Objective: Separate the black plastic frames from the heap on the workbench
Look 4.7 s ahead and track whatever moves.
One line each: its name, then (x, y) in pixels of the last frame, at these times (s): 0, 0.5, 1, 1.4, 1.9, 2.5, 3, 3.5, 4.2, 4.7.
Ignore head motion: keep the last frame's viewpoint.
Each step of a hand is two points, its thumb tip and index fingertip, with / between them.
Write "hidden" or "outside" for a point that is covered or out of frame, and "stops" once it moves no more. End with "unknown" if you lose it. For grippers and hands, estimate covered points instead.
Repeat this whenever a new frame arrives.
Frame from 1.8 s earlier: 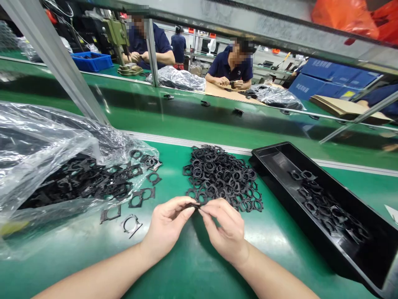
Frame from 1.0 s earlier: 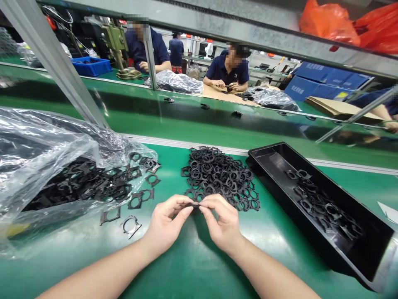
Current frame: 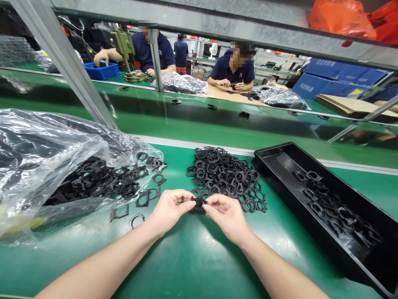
black plastic frame assembly: (198, 205) (200, 209) (198, 213) (200, 212) (202, 210) (199, 207) (203, 209) (203, 208) (200, 205) (203, 207)
left hand: (200, 204)/(197, 203) (201, 206)/(201, 201) (202, 205)/(201, 212) (201, 205)/(202, 208) (201, 204)/(200, 204) (203, 203)/(195, 209) (200, 211)/(196, 206) (201, 209)/(198, 207) stops
right hand: (203, 206)/(206, 208) (206, 208)/(206, 208) (205, 215)/(205, 222) (206, 213)/(207, 220) (207, 209)/(206, 213) (207, 206)/(206, 205) (212, 210)/(208, 205) (210, 214)/(208, 207) (205, 205)/(204, 206) (206, 205)/(205, 209)

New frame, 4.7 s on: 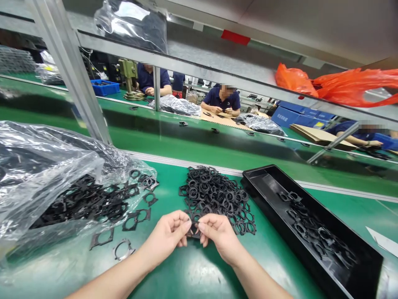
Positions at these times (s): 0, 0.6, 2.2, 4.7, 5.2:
black plastic frame assembly: (194, 228) (191, 232) (202, 217) hidden hidden
black frame with shiny metal edge: (123, 249) (123, 249) hidden hidden (208, 226)
black plastic ring piece: hidden hidden hidden (221, 243) (196, 228)
right hand: (198, 226)/(196, 230) (188, 239)/(193, 233) (211, 219)/(213, 219) (215, 237)/(219, 237) (192, 245)/(190, 236)

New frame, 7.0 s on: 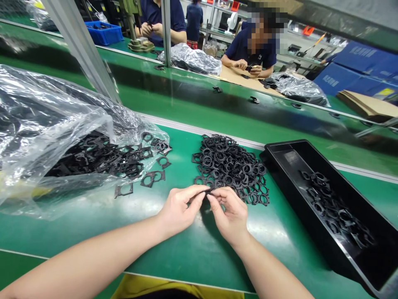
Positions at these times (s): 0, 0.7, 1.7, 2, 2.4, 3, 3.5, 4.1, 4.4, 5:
black frame with shiny metal edge: (206, 193) (208, 192) (209, 192) (210, 193) (212, 199) (209, 192) (207, 194) (208, 200) (208, 197) (209, 195)
left hand: (203, 196)/(210, 189) (204, 197)/(212, 190) (203, 196)/(213, 189) (204, 198)/(214, 192) (208, 203)/(215, 199) (205, 193)/(209, 190) (205, 197)/(212, 195) (206, 201)/(212, 199) (205, 198)/(211, 197) (204, 196)/(205, 193)
right hand: (212, 198)/(211, 197) (215, 196)/(213, 197) (216, 197)/(212, 196) (216, 196)/(215, 196) (217, 196)/(217, 200) (214, 196)/(213, 202) (216, 200)/(213, 204) (215, 201)/(212, 206) (215, 203)/(211, 200) (217, 202)/(215, 200)

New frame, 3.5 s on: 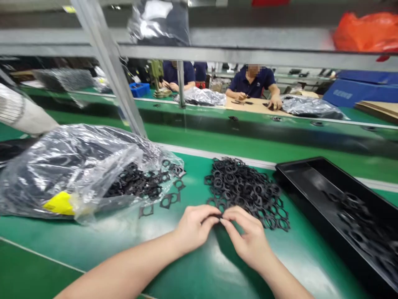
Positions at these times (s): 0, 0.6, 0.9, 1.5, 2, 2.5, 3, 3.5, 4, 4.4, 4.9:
left hand: (217, 220)/(224, 218) (218, 225)/(223, 222) (216, 221)/(222, 220) (215, 218)/(216, 215) (216, 219)/(216, 215) (216, 218)/(214, 215) (216, 220)/(215, 216) stops
right hand: (227, 223)/(224, 226) (226, 224)/(223, 229) (226, 226)/(222, 222) (228, 225)/(225, 222) (227, 227)/(221, 224) (227, 225)/(223, 226) (227, 225)/(223, 229) (228, 225)/(224, 226) (228, 223)/(224, 216) (227, 222)/(222, 220) (227, 221)/(222, 222)

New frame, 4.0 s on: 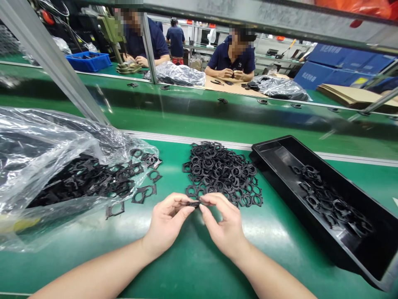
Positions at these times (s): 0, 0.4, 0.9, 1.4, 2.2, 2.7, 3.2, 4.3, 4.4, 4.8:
right hand: (205, 207)/(201, 202) (204, 207)/(199, 206) (204, 206)/(199, 208) (205, 207)/(198, 205) (203, 207)/(198, 202) (201, 201)/(198, 207) (200, 204)/(201, 204) (202, 209)/(200, 210) (202, 209)/(200, 210) (202, 201)/(203, 202)

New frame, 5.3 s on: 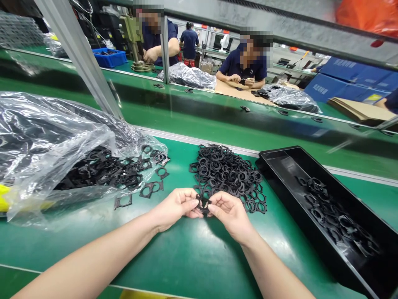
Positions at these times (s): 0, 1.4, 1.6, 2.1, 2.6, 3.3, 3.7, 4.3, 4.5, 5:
black plastic frame: (162, 173) (162, 173) (162, 173) (162, 173) (162, 173) (162, 173) (162, 173) (163, 182) (166, 178) (197, 187)
right hand: (208, 205)/(211, 207) (207, 206)/(209, 208) (205, 203)/(208, 207) (206, 219)/(207, 207) (204, 214)/(209, 208) (258, 180)/(250, 175) (219, 200)/(220, 195) (232, 188)/(230, 184) (235, 189)/(232, 178) (231, 189)/(228, 186)

